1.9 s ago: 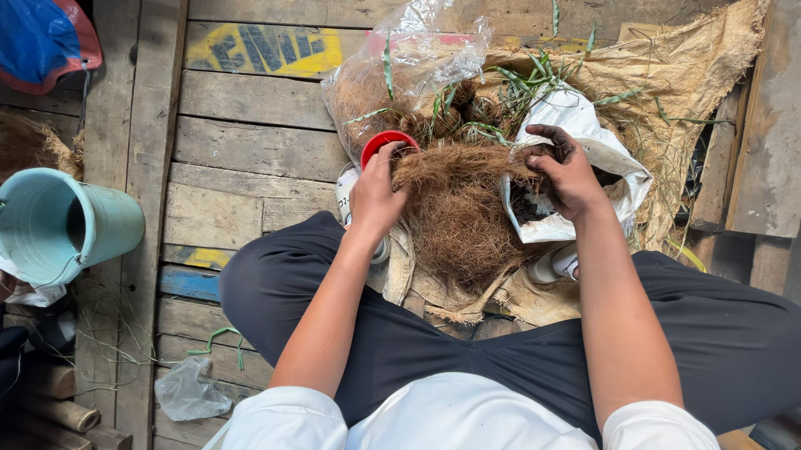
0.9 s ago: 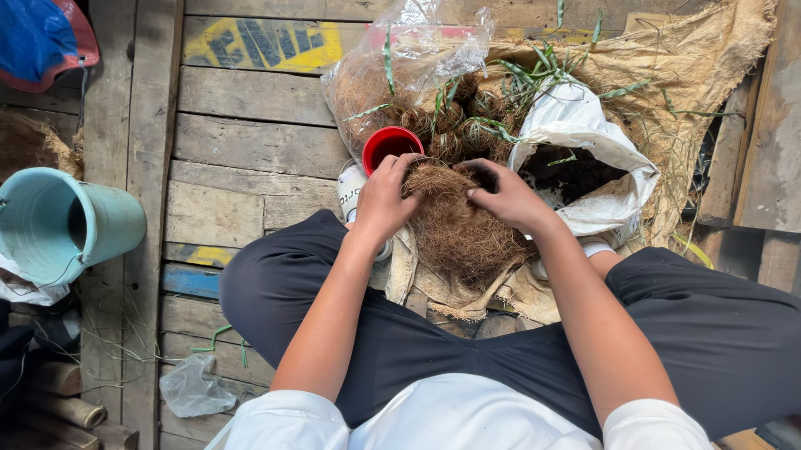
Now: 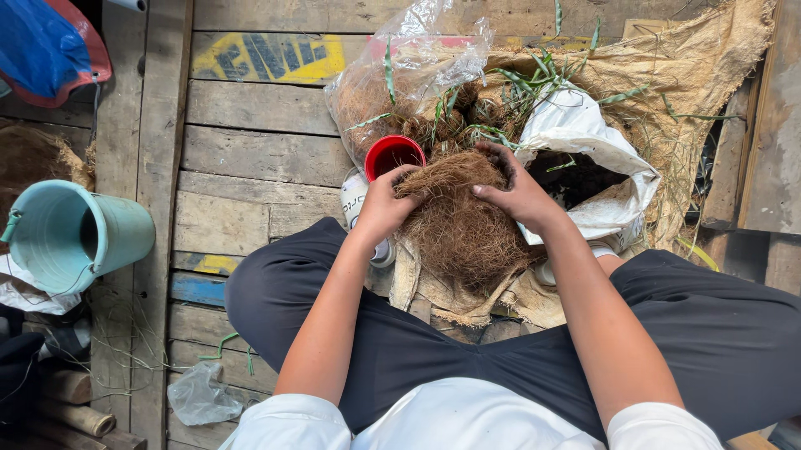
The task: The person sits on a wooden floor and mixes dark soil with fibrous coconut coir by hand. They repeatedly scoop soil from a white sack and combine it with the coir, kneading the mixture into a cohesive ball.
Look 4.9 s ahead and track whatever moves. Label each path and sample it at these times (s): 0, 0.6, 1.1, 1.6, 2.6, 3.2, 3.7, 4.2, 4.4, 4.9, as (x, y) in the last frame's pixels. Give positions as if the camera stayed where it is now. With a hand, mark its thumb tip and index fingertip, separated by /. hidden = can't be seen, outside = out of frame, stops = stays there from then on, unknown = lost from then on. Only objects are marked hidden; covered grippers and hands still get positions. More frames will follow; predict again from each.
wad of brown coconut coir: (448, 175) (443, 172) (423, 156) (414, 150) (456, 171) (458, 159) (469, 194) (451, 163) (451, 161) (462, 172)
left hand: (424, 195)/(426, 171) (414, 178)/(409, 156) (403, 161)/(391, 140) (393, 165)/(375, 144) (452, 198)/(428, 151) (436, 180)/(425, 154) (475, 225)/(466, 166) (430, 172)/(417, 143) (435, 173)/(408, 141) (444, 192)/(441, 158)
right hand: (472, 191)/(476, 148) (489, 172)/(483, 161) (464, 203)/(467, 163) (424, 204)/(441, 183) (484, 186)/(491, 148) (469, 182)/(495, 145) (486, 202)/(474, 158) (461, 195)/(488, 145) (481, 186)/(490, 153) (479, 189)/(489, 152)

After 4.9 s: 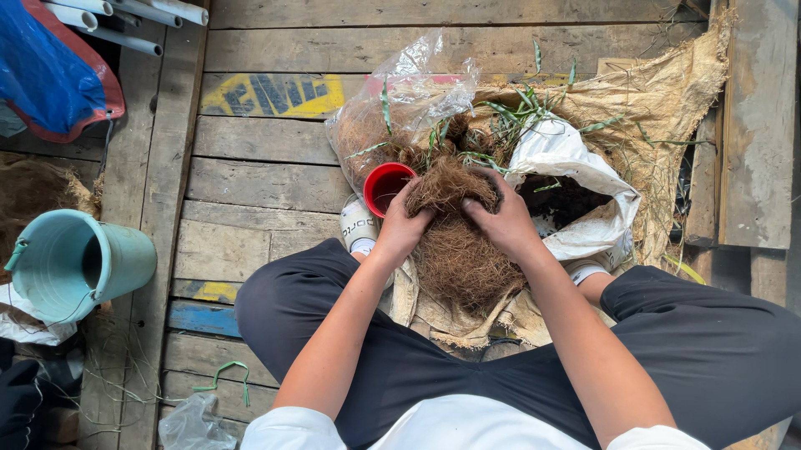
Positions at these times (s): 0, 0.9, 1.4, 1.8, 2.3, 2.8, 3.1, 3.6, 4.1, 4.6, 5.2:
wad of brown coconut coir: (451, 190) (435, 214) (434, 214) (446, 214) (463, 224) (461, 219) (461, 204) (465, 187) (467, 184) (472, 190) (433, 199)
left hand: (435, 208)/(431, 178) (402, 190)/(439, 198) (399, 191)/(429, 200) (443, 209)/(440, 180) (473, 245)/(461, 187) (474, 248)/(462, 185) (469, 248)/(446, 171) (472, 239)/(469, 218) (465, 233)/(456, 203) (436, 204)/(432, 185) (432, 223)/(401, 169)
right hand: (466, 204)/(474, 171) (446, 227)/(461, 181) (437, 237)/(440, 202) (454, 247)/(446, 209) (457, 229)/(454, 205) (480, 217)/(470, 199) (470, 211)/(475, 192) (506, 192)/(481, 184) (481, 197)/(492, 174) (504, 182)/(520, 174) (484, 193)/(436, 199)

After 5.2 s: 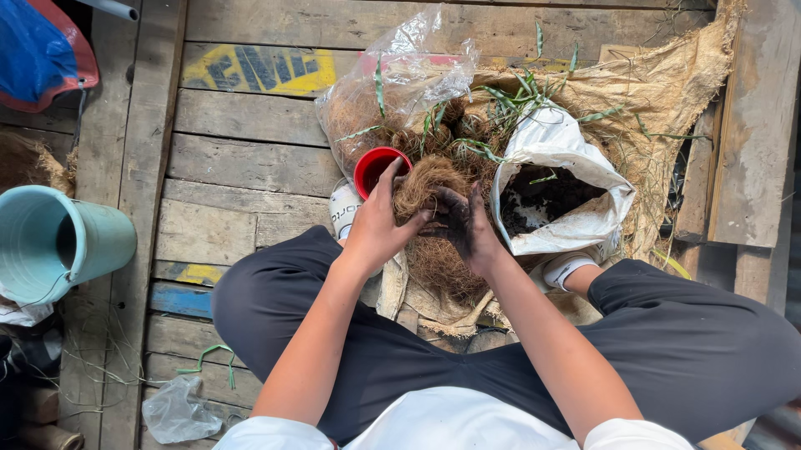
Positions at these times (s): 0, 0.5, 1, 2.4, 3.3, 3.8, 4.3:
wad of brown coconut coir: (429, 189) (390, 190) (392, 171) (398, 163) (456, 199) (438, 184) (447, 196)
left hand: (428, 215)/(396, 157) (372, 197)/(365, 174) (379, 186)/(372, 158) (378, 173)/(363, 145) (421, 201)/(423, 179) (415, 195)/(403, 173) (442, 214)/(422, 178)
right hand: (483, 185)/(432, 187) (484, 188)/(476, 191) (442, 221)/(457, 183) (487, 218)/(484, 202) (460, 217)/(472, 214) (483, 209)/(493, 194) (458, 226)/(494, 181)

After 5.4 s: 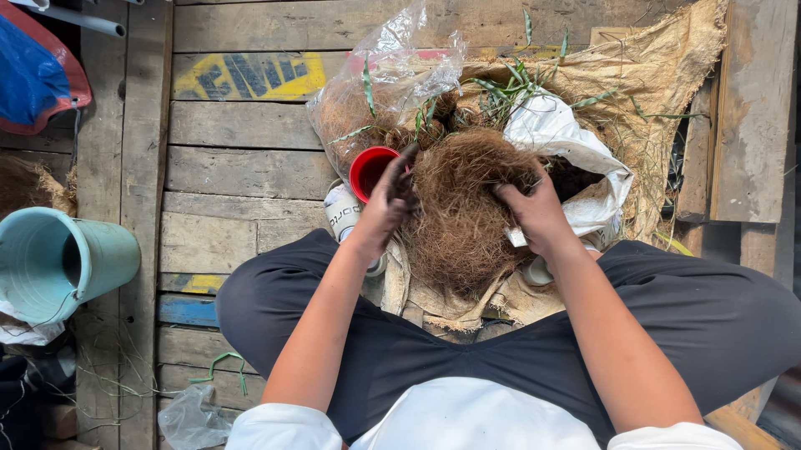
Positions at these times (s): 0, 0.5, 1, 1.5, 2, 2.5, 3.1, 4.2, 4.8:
wad of brown coconut coir: (473, 172) (435, 211) (452, 213) (435, 199) (368, 190) (381, 204) (405, 204) (425, 199) (418, 187)
left hand: (399, 197)/(409, 156) (396, 176)/(446, 183) (426, 189)/(459, 195) (369, 169)/(428, 162) (332, 191)/(377, 178) (336, 202)/(382, 188) (360, 178)/(401, 171) (383, 168)/(418, 164) (374, 164)/(412, 158)
right hand: (498, 187)/(512, 157) (465, 217)/(484, 167) (452, 233)/(460, 201) (452, 238)/(444, 204) (544, 170)/(542, 157) (478, 266)/(478, 250) (505, 198)/(534, 182) (510, 181)/(548, 176) (512, 188)/(533, 182)

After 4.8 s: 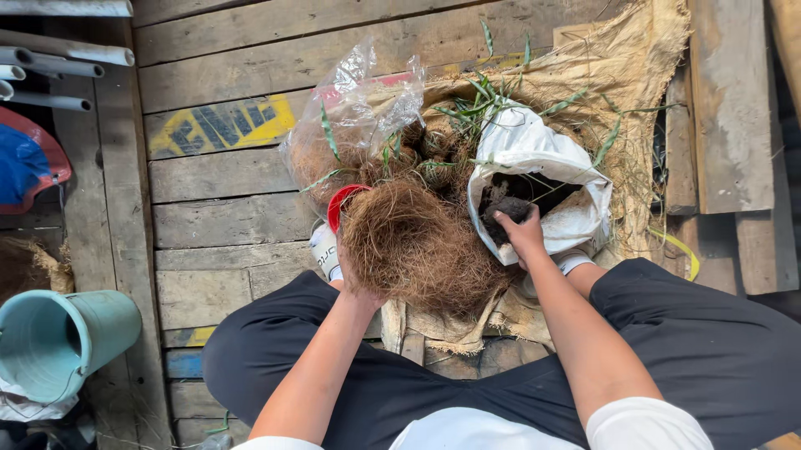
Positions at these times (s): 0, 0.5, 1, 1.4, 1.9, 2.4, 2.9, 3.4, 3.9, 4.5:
wad of brown coconut coir: (396, 235) (395, 244) (408, 238) (409, 239) (431, 234) (453, 229) (423, 235) (451, 231) (481, 222) (475, 235)
dark soil ball with seedling: (507, 215) (484, 206) (416, 250) (406, 231) (437, 225) (467, 233) (418, 228) (447, 225) (477, 213) (468, 229)
left hand: (348, 218)/(386, 206) (334, 234)/(390, 214) (352, 231)/(414, 212) (346, 224)/(411, 202) (367, 224)/(429, 202) (389, 233)/(420, 211) (357, 222)/(434, 204) (392, 221)/(439, 207) (417, 247)/(424, 199) (476, 306)/(471, 247)
right hand: (497, 214)/(518, 204) (482, 227)/(493, 178) (405, 307)/(398, 237) (480, 267)/(487, 197) (448, 283)/(478, 204) (477, 270)/(500, 199) (476, 267)/(477, 203) (458, 282)/(478, 221) (497, 247)/(496, 237) (497, 261)/(495, 239)

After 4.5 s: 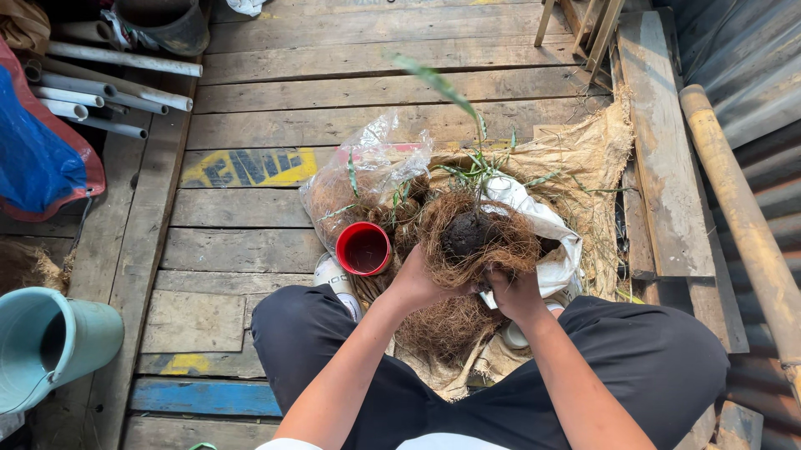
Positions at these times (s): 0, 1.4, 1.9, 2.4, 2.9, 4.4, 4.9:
wad of brown coconut coir: (476, 241) (451, 247) (454, 252) (462, 251) (465, 255) (449, 246) (431, 240)
dark soil ball with seedling: (471, 236) (453, 244) (457, 251) (466, 250) (472, 254) (449, 244) (433, 235)
left hand: (476, 292)/(473, 244) (453, 276)/(455, 251) (457, 290)/(459, 260) (474, 292)/(458, 230) (468, 295)/(455, 231) (465, 286)/(445, 218) (428, 265)/(425, 238)
right hand: (492, 267)/(490, 256) (508, 234)/(513, 223) (532, 255)/(498, 225) (469, 285)/(489, 215) (464, 290)/(486, 221) (504, 284)/(494, 209) (464, 281)/(480, 247)

